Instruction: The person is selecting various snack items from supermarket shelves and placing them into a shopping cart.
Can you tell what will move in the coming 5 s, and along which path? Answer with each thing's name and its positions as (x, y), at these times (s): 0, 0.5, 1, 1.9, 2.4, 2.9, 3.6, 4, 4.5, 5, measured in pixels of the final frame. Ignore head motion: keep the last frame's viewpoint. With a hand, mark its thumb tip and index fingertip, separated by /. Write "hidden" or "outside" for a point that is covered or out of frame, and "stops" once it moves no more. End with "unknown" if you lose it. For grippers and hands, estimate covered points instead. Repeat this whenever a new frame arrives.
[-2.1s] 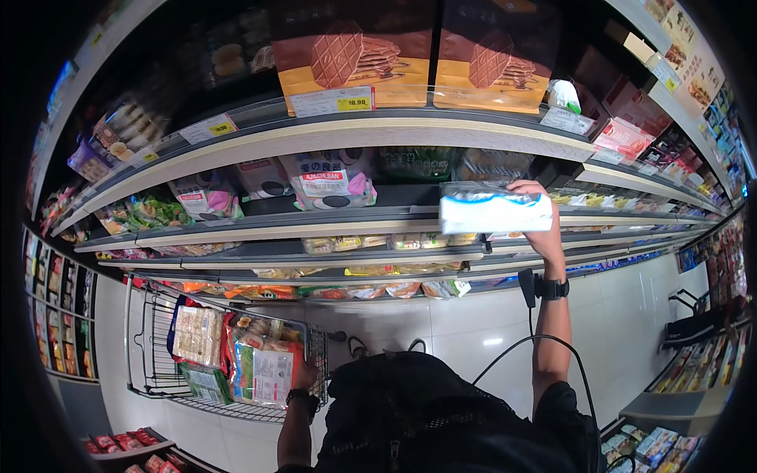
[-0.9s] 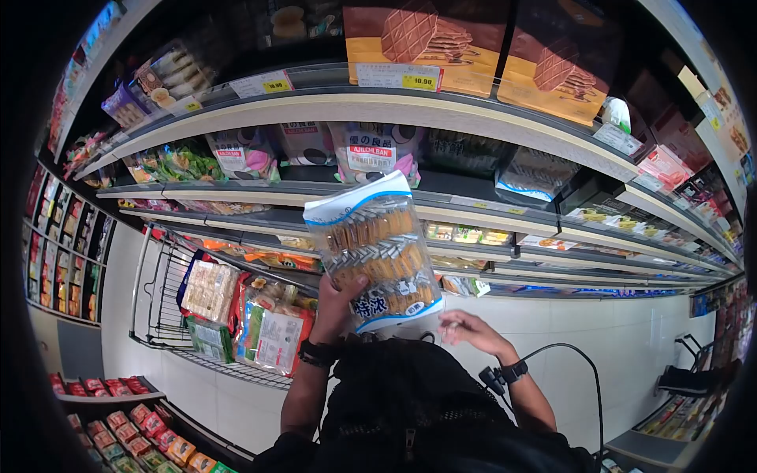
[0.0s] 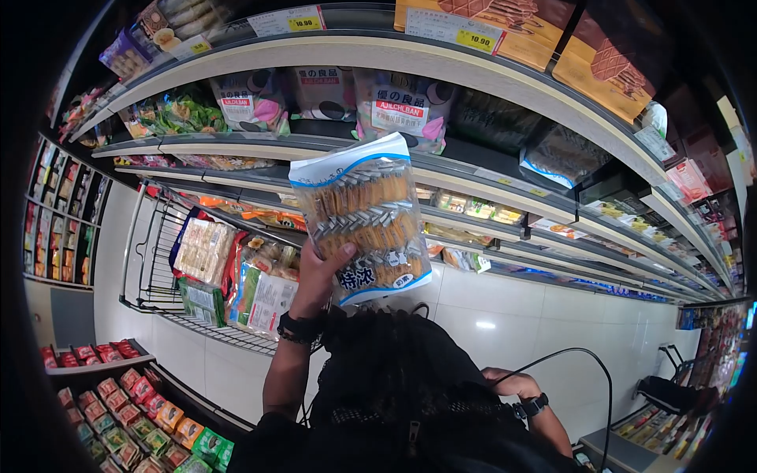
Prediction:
clear biscuit pack with blue and white trim: (361, 220) (356, 219) (365, 214) (365, 216) (357, 222) (358, 234) (313, 263) (334, 243) (325, 232) (318, 232)
left hand: (352, 247)/(344, 226) (345, 246)/(340, 227) (352, 239)/(349, 222) (352, 239)/(348, 223) (346, 245)/(340, 227) (349, 257)/(344, 238) (315, 263)/(336, 256) (276, 242)/(313, 234) (303, 257)/(310, 230) (305, 255)/(311, 227)
right hand: (484, 390)/(486, 388) (475, 392)/(473, 395) (472, 390)/(465, 392) (465, 371)/(456, 367) (479, 389)/(476, 389) (484, 306)/(474, 302) (357, 270)/(370, 211) (368, 240)/(370, 230) (353, 239)/(365, 216) (356, 237)/(364, 214)

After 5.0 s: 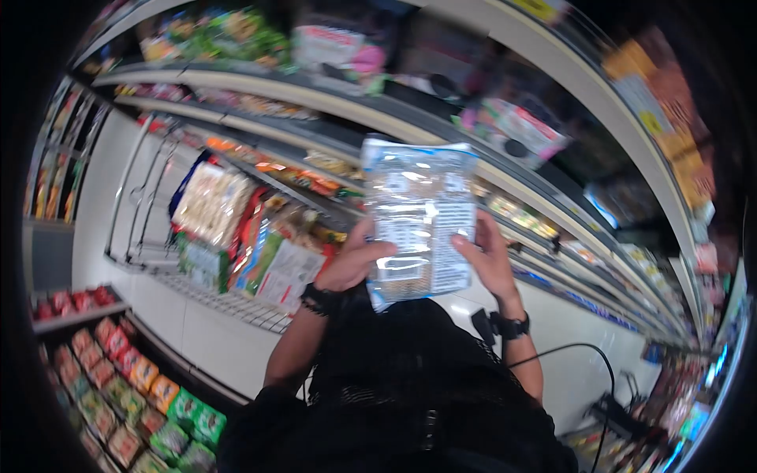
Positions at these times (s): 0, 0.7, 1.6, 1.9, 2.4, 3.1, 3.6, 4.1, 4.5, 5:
clear biscuit pack with blue and white trim: (419, 221) (384, 233) (331, 222) (333, 210) (332, 230) stops
rice cracker pack with yellow label: hidden (460, 177) (460, 177) (460, 177) (460, 177) (460, 177) (437, 169) (424, 181) (406, 204) (418, 208)
left hand: (409, 248)/(411, 213) (355, 252)/(355, 230) (342, 230)/(321, 224) (339, 216)/(310, 208) (346, 232)/(326, 212) (416, 143)/(413, 132) (432, 181)/(432, 163) (380, 188)/(372, 160) (358, 227)/(349, 180) (370, 222)/(361, 193)
right hand: (469, 241)/(477, 217) (420, 258)/(418, 233) (456, 279)/(453, 263) (468, 287)/(466, 270) (490, 300)/(490, 287) (538, 308)/(539, 296) (529, 294)/(529, 281) (471, 232)/(489, 203) (489, 207)/(479, 195) (504, 226)/(494, 208)

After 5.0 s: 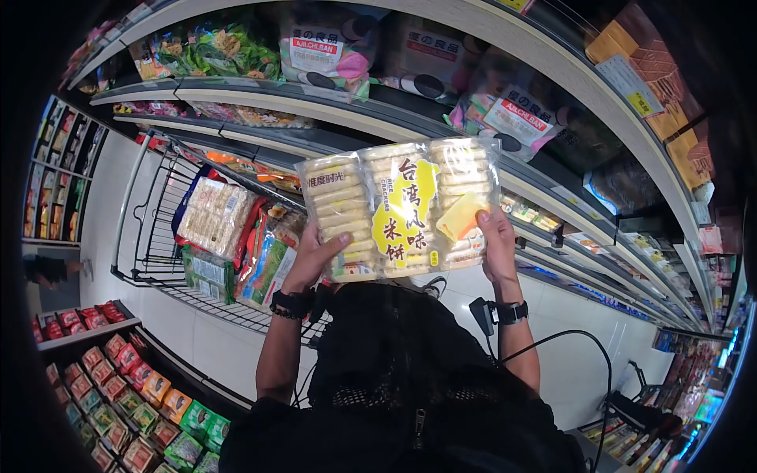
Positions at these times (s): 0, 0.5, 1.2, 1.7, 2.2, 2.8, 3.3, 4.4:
rice cracker pack with yellow label: (400, 210) (355, 195) (406, 194) (410, 217) (422, 222) (415, 204) (392, 218) (404, 211)
left hand: (349, 230)/(340, 203) (329, 208)/(381, 201) (368, 237)/(358, 203) (385, 236)/(394, 185) (331, 204)/(350, 178) (351, 249)/(347, 211) (325, 250)/(322, 207) (337, 250)/(329, 196)
right hand: (484, 218)/(474, 200) (464, 215)/(441, 204) (506, 227)/(491, 207) (458, 259)/(455, 223) (475, 251)/(465, 222) (515, 244)/(492, 212) (492, 269)/(475, 238) unknown

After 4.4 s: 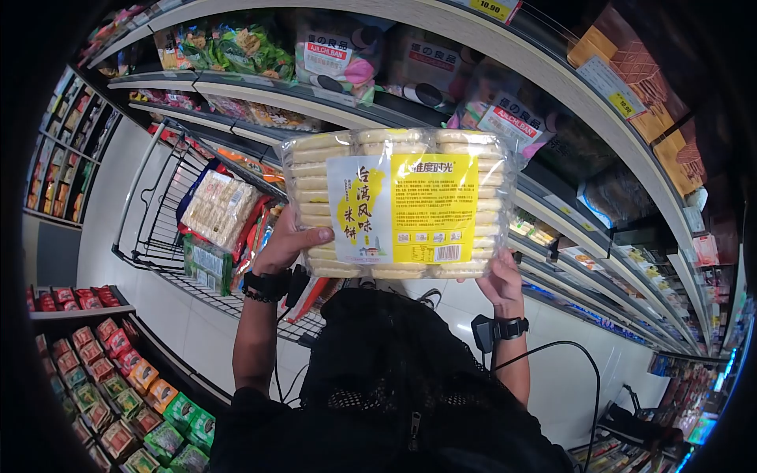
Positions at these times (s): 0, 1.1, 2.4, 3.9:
rice cracker pack with yellow label: (397, 205) (243, 214) stops
metal shopping cart: (229, 235) (229, 235) (229, 235) (260, 246)
left hand: (331, 234)/(330, 187) (239, 266)/(247, 251) (324, 208)/(323, 200) (344, 295)/(330, 290)

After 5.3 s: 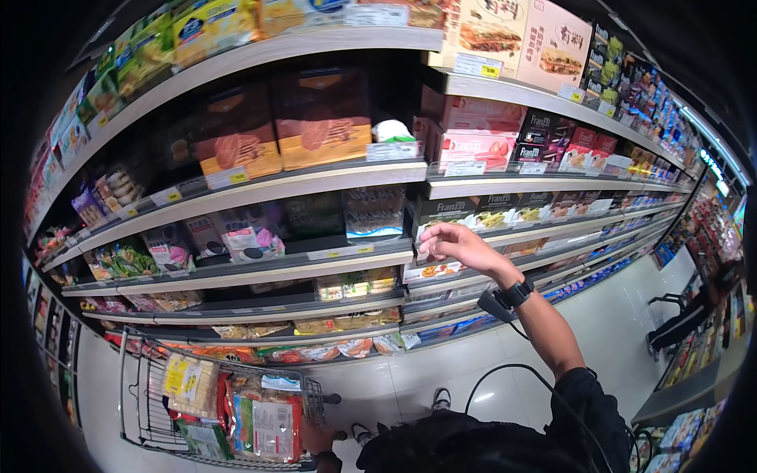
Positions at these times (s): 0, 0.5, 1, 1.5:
clear biscuit pack with blue and white trim: (280, 384) (312, 389) (335, 377) (345, 367)
metal shopping cart: (220, 402) (261, 410) (264, 404) (267, 395)
left hand: (326, 421)/(309, 418) (350, 426)/(332, 427) (381, 411)/(362, 410) (390, 402)/(374, 399)
right hand: (432, 245)/(423, 240) (515, 266)/(508, 262) (504, 271)/(496, 269) (496, 272)/(487, 269)

